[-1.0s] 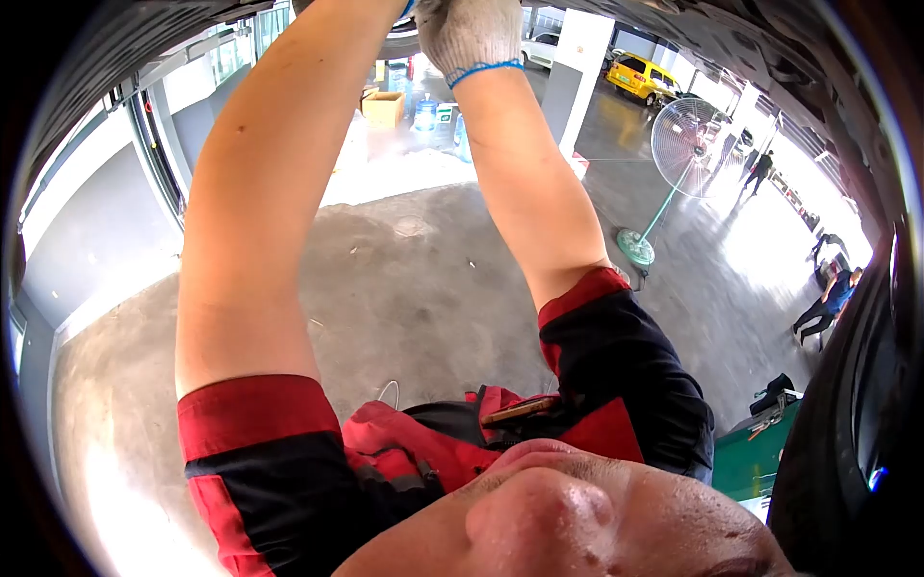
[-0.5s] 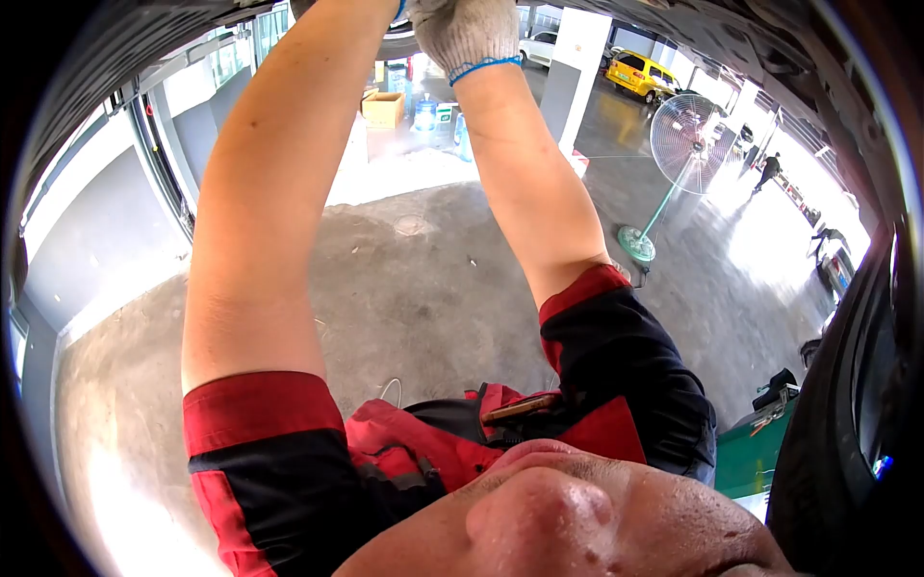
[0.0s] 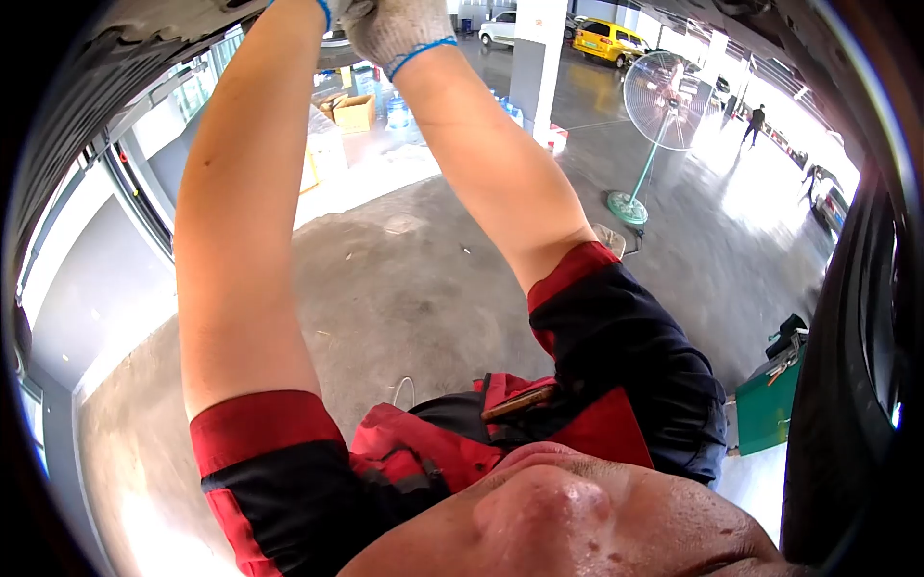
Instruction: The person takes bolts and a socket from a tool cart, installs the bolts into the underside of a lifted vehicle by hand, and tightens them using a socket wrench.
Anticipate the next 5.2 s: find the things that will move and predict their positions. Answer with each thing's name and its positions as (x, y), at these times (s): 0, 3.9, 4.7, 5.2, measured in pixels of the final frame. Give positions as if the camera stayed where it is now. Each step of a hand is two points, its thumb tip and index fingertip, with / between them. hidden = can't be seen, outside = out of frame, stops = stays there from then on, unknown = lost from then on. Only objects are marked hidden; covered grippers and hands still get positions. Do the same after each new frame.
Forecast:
pair of slim metal bolts: hidden hidden (602, 424) (660, 343)
left hand: outside (383, 188)/(391, 200) (486, 383)/(475, 393) (591, 290)/(579, 294)
right hand: outside (377, 35)/(384, 25) (602, 427)/(602, 436) (661, 344)/(659, 354)

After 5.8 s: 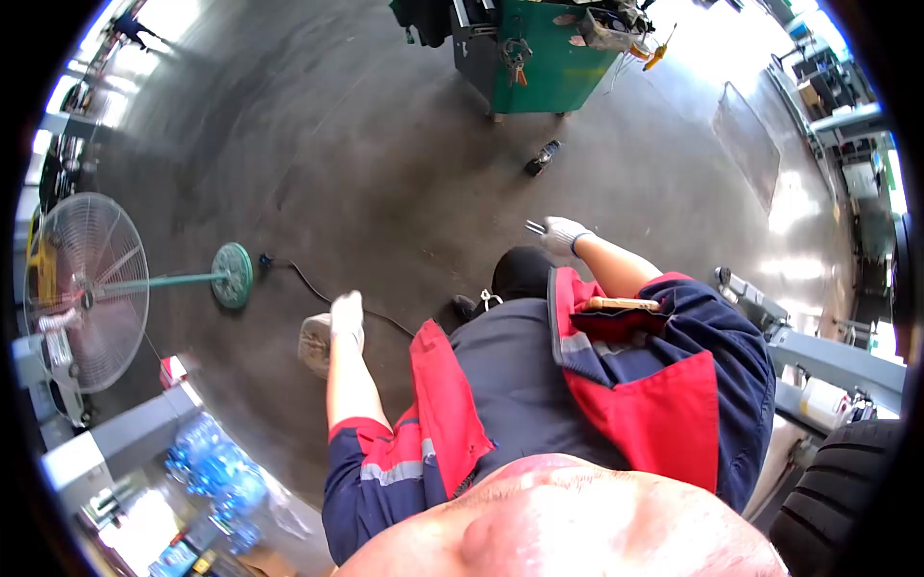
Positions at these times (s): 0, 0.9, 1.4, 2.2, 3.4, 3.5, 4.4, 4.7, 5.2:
deep chrome socket: hidden (408, 43) outside outside hidden hidden outside outside outside
left hand: (356, 292)/(362, 301) (406, 27)/(410, 33) outside outside outside outside outside outside outside
right hand: (543, 237)/(549, 234) outside outside outside outside outside outside outside outside

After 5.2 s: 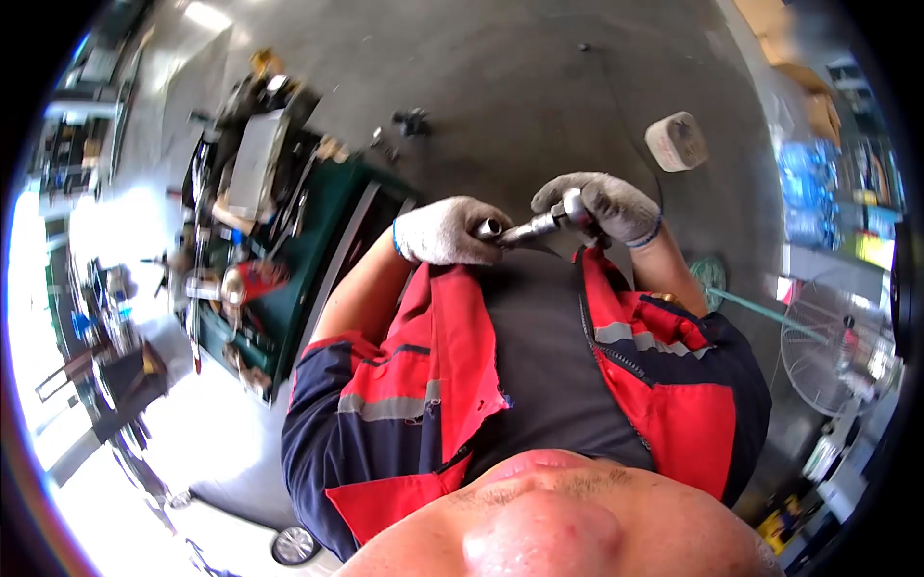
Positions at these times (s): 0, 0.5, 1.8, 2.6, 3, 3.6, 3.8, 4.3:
ratchet wrench with black grip: (582, 216) (709, 126) outside hidden hidden hidden hidden hidden
chrome extension bar: (527, 231) (662, 128) outside hidden hidden hidden hidden hidden
deep chrome socket: (489, 229) (620, 115) outside hidden hidden hidden hidden hidden
left hand: (493, 258)/(509, 239) (631, 143)/(620, 144) outside unknown
right hand: (594, 193)/(541, 205) (723, 110)/(665, 121) outside unknown

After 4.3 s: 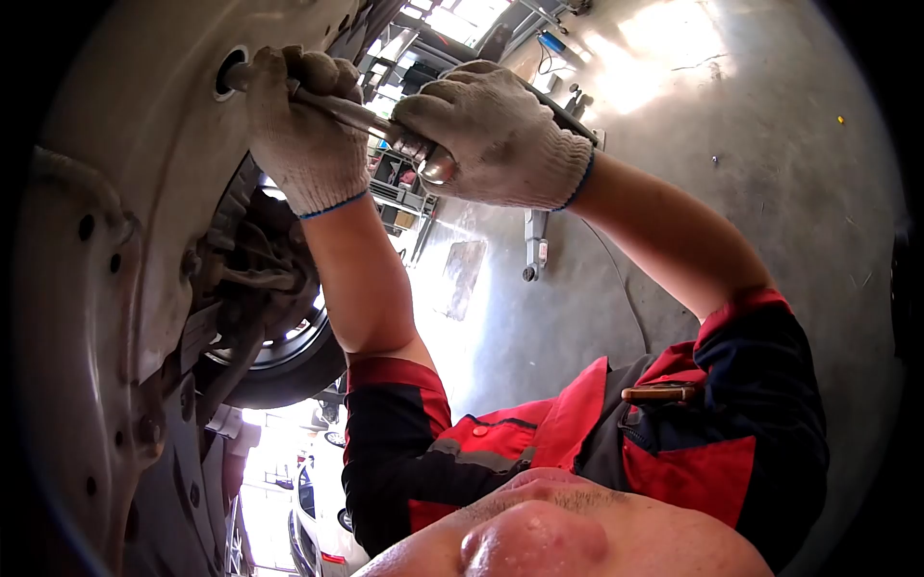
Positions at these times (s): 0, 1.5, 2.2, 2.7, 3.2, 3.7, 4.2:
ratchet wrench with black grip: (456, 127) (444, 120) (458, 122) (545, 140) (645, 184) (753, 229) (879, 277)
chrome extension bar: (361, 118) (376, 94) (385, 89) (470, 109) (572, 134) (703, 145) hidden
deep chrome socket: (243, 76) (242, 62) (254, 51) (331, 70) (444, 60) (587, 26) hidden
left hand: (272, 58)/(297, 72) (279, 18)/(286, 48) (287, 16)/(301, 31) (361, 50)/(400, 39) (446, 66)/(488, 35) outside unknown
right hand: (431, 145)/(408, 122) (439, 163)/(418, 123) (438, 119)/(430, 97) (523, 178)/(510, 125) (619, 216)/(622, 155) (717, 249)/(726, 193) (845, 269)/(878, 227)

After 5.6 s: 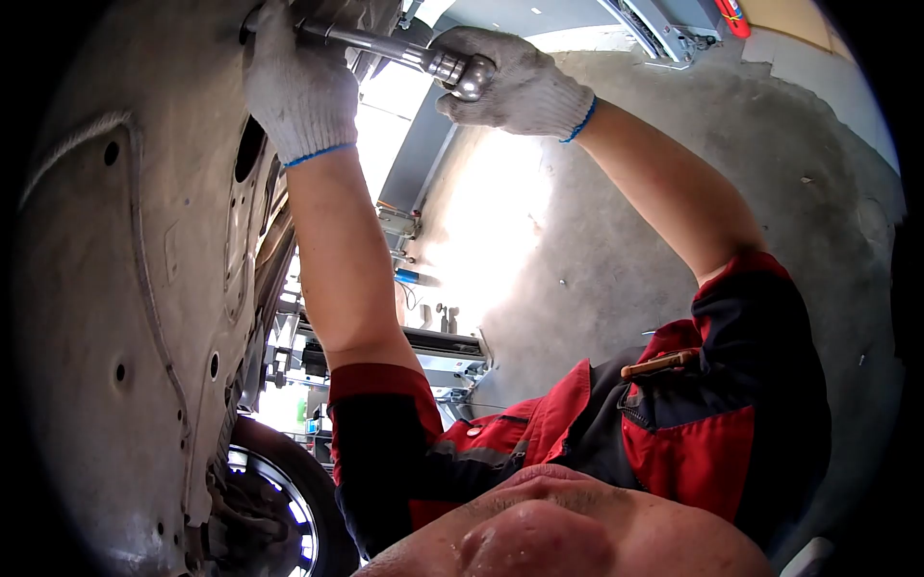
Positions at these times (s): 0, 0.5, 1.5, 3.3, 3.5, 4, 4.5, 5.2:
ratchet wrench with black grip: (471, 75) (458, 81) (422, 79) (421, 64) (413, 78) stops
left hand: (271, 12)/(285, 1) (270, 21)/(289, 11) outside/(291, 4) outside outside outside/(302, 12) outside/(309, 10) (261, 2)/(293, 1)
right hand: (441, 110)/(427, 66) (431, 112)/(420, 73) (393, 107)/(389, 81) (389, 116)/(383, 101) (388, 93)/(393, 71) (399, 99)/(396, 65) (401, 60)/(374, 57) (396, 113)/(372, 89)

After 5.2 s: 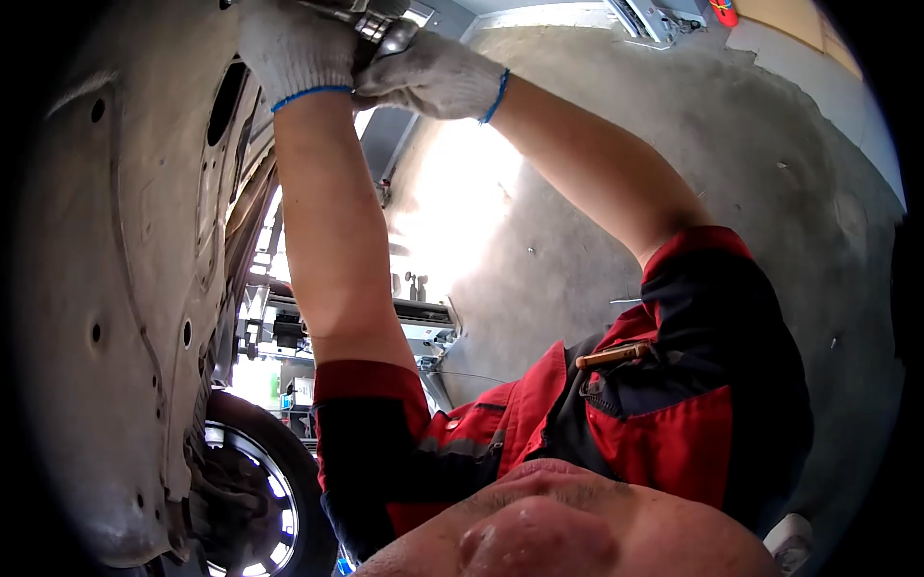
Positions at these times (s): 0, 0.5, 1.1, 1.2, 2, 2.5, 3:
ratchet wrench with black grip: (390, 40) (569, 187) (632, 417) (639, 432) (711, 469) (699, 486) (676, 454)
chrome extension bar: (341, 16) (519, 162) (617, 396) (623, 411) hidden hidden (705, 449)
deep chrome socket: hidden (454, 104) (605, 358) (618, 372) hidden hidden (722, 427)
left hand: outside (515, 142)/(533, 141) (616, 378)/(626, 389) (628, 400)/(634, 406) (738, 494)/(733, 485) (729, 509)/(727, 506) (704, 451)/(701, 455)
right hand: (366, 74)/(344, 53) (553, 197)/(557, 177) (649, 413)/(656, 398) (666, 412)/(673, 403) (807, 351)/(812, 341) (802, 351)/(804, 349) (648, 260)/(646, 258)

